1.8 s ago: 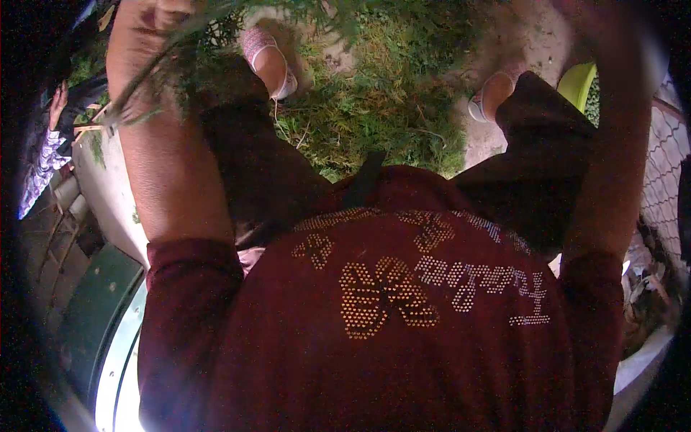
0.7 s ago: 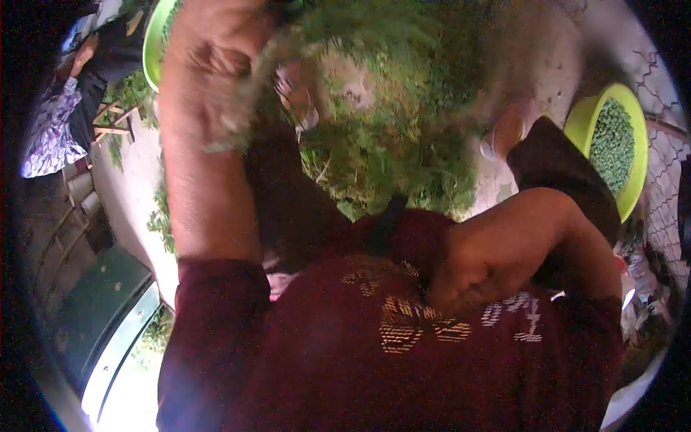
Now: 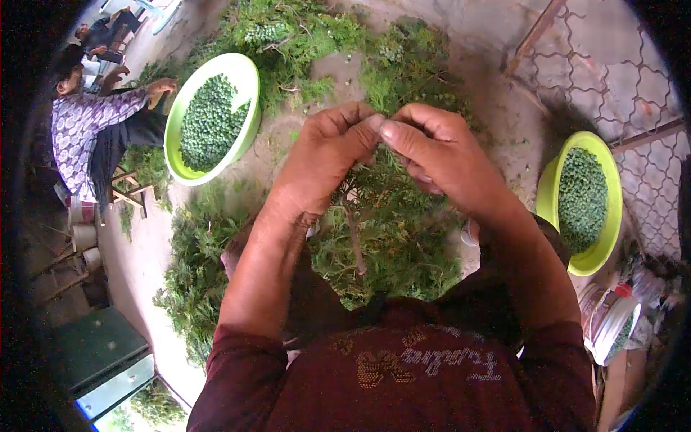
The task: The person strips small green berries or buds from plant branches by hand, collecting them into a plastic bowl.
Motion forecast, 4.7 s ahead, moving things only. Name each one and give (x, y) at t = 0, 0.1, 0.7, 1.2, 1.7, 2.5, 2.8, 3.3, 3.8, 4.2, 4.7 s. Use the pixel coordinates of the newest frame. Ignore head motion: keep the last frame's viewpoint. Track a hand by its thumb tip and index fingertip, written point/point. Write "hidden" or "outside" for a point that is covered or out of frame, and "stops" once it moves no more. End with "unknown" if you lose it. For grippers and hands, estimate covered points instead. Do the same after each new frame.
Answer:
green cypress branch: (373, 189) (360, 180) (352, 175) (387, 90) (372, 113) (383, 136) (382, 140) (367, 134) (353, 140) (348, 134) (353, 151)
handful of green berries: hidden (444, 131) hidden hidden hidden (416, 108) (420, 80) (425, 95) (431, 94) (426, 99) (417, 116)
left hand: (381, 119)/(387, 126) (349, 89)/(361, 103) (293, 111)/(305, 130) (350, 69)/(353, 80) (390, 96)/(385, 111) (382, 112)/(387, 117) (379, 103)/(382, 101) (364, 96)/(369, 87) (345, 91)/(353, 95) (343, 78)/(355, 96) (355, 91)/(364, 109)
right hand: (389, 130)/(391, 145) (433, 106)/(420, 127) (390, 153)/(375, 162) (386, 129)/(383, 125) (386, 140)/(388, 131) (385, 108)/(386, 81) (401, 82)/(395, 65) (384, 94)/(389, 83) (425, 64)/(414, 59) (404, 76)/(397, 88) (375, 109)/(383, 80)

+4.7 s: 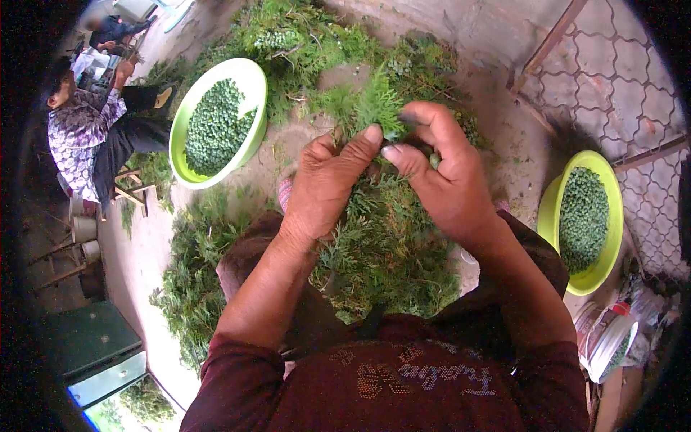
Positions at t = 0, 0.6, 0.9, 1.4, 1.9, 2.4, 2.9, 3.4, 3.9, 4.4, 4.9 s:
green cypress branch: (367, 189) (367, 187) (358, 196) (366, 194) (372, 197) (391, 203) (357, 202) (350, 197) (358, 197) (345, 206) (325, 199)
handful of green berries: (433, 158) (429, 147) (432, 150) (440, 147) (442, 145) (440, 157) (438, 172) (458, 160) (434, 159) (414, 183) (504, 113)
left hand: (372, 128)/(380, 145) (373, 126)/(376, 138) (374, 127)/(374, 146) (374, 134)/(379, 143) (382, 135)/(381, 142) (412, 164)/(393, 134) (386, 160)/(385, 141) (365, 156)/(368, 160) (384, 152)/(381, 156) (369, 136)/(366, 150) (353, 126)/(347, 135)
right hand: (391, 149)/(400, 116) (390, 142)/(401, 125) (408, 137)/(405, 130) (399, 146)/(404, 134) (410, 140)/(405, 143) (412, 132)/(404, 130) (425, 138)/(412, 146) (460, 111)/(440, 125) (395, 167)/(388, 147) (415, 147)/(391, 166) (519, 89)/(495, 95)

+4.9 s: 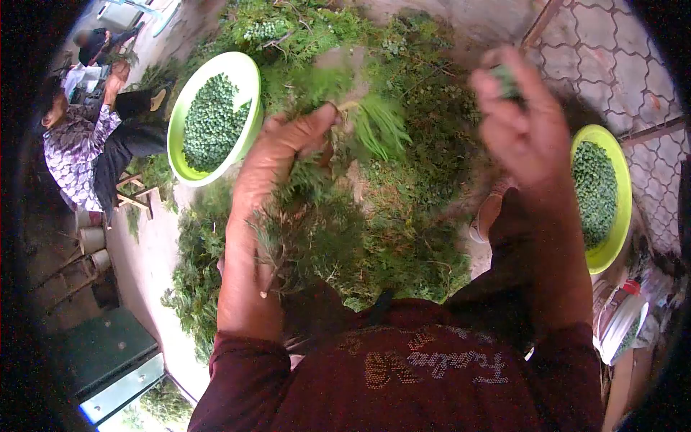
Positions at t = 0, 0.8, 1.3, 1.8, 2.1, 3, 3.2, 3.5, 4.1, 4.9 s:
green cypress branch: (318, 189) (374, 164) (357, 199) (379, 151) (375, 124) (346, 112) (336, 111) (333, 106) (310, 84) (337, 96)
left hand: (340, 109)/(337, 119) (354, 91)/(366, 95) (316, 95)/(349, 101) (282, 91)/(275, 86) (386, 141)/(389, 110) (365, 126)/(355, 132) (362, 120)/(353, 128) (350, 119)/(344, 120) (310, 105)/(316, 73) (347, 83)/(352, 71)
right hand: (520, 58)/(494, 66) (630, 203)/(635, 200) (441, 163)/(449, 86) (432, 129)/(440, 109) (423, 136)/(433, 120) unknown

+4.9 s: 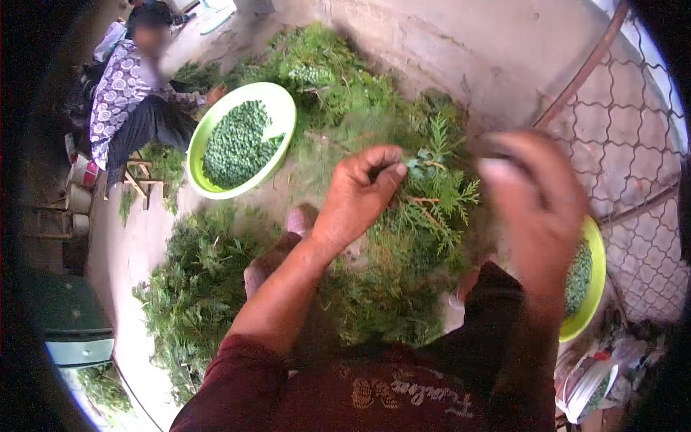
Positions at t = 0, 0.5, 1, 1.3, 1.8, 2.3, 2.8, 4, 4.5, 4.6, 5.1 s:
green cypress branch: (394, 178) (392, 187) (392, 168) (415, 190) (411, 161) (427, 167) (415, 171) (406, 150) (389, 129) (391, 127) (409, 125)
handful of green berries: hidden (488, 158) (493, 158) (496, 158) (500, 158) (483, 167) (466, 177) (475, 166) (457, 170) (455, 171) (462, 183)
left hand: (404, 172)/(408, 164) (398, 171)/(401, 164) (402, 147)/(404, 142) (427, 173)/(428, 171) (413, 138)/(402, 145) (425, 140)/(418, 149) (425, 147)/(425, 135) (413, 149)/(416, 136) (443, 158)/(440, 147) (440, 160)/(439, 151) (444, 165)/(444, 153)
right hand: (495, 168)/(503, 141) (492, 154)/(477, 146) (425, 137)/(418, 156) (459, 157)/(456, 162) (508, 130)/(492, 142) (453, 145)/(446, 150) (462, 141)/(447, 150) (482, 139)/(467, 146) (464, 139)/(452, 157) (462, 143)/(451, 159) (467, 152)/(458, 160)

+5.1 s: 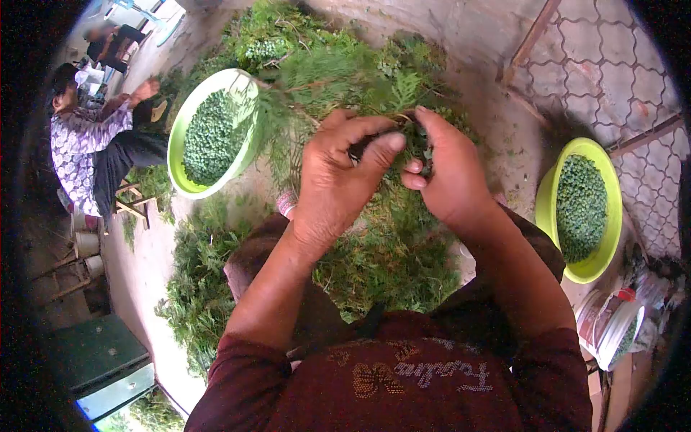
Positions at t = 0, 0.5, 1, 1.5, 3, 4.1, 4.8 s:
green cypress branch: (335, 103) (328, 126) (336, 134) (367, 172) (307, 167) (125, 270) hidden
handful of green berries: (423, 160) (403, 168) (412, 171) (425, 155) (438, 126) (497, 125) (546, 116)
left hand: (391, 144)/(388, 129) (391, 163)/(379, 152) (374, 136)/(372, 132) (350, 123)/(354, 119) (309, 110)/(328, 100) (136, 272)/(129, 266) (270, 154)/(275, 142)
right hand: (423, 117)/(413, 130) (400, 144)/(403, 121) (406, 121)/(399, 134) (421, 111)/(410, 126) (447, 93)/(434, 113) (499, 96)/(485, 105) (550, 99)/(533, 97)

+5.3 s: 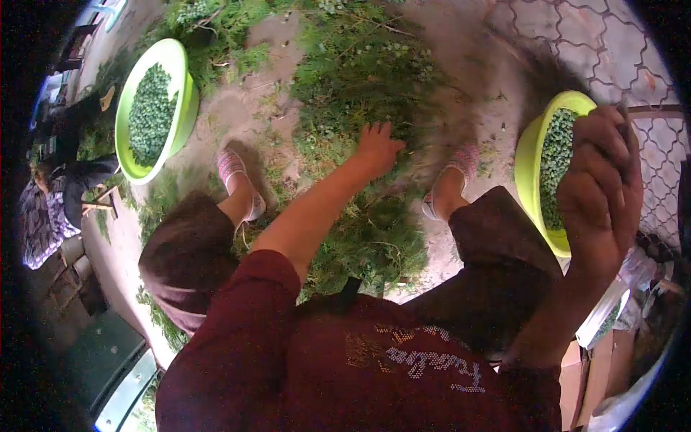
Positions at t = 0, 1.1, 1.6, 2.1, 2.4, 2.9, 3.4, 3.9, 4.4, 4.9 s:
green cypress branch: (367, 108) (367, 108) (367, 108) (367, 108) (386, 113) (386, 84) (364, 69) (323, 57) outside (231, 32)
handful of green berries: hidden hidden (551, 170) (592, 174) (600, 179) (598, 179) (559, 157) (387, 158) (311, 143) (259, 136)
left hand: (385, 153)/(398, 144) (364, 83)/(367, 72) (366, 29)/(367, 42) (341, 245)/(344, 244) (395, 143)/(399, 132) (356, 75)/(354, 69) (316, 63)/(330, 56) (222, 48)/(265, 17) (223, 64)/(275, 42) (187, 45)/(222, 57)
right hand: (622, 120)/(623, 130) (605, 126)/(594, 123) (564, 99)/(539, 104) (585, 100)/(563, 86) (593, 111)/(573, 100) (604, 117)/(589, 111) (576, 94)/(551, 95) (344, 96)/(347, 111) (288, 89)/(317, 50) (243, 153)/(261, 109)

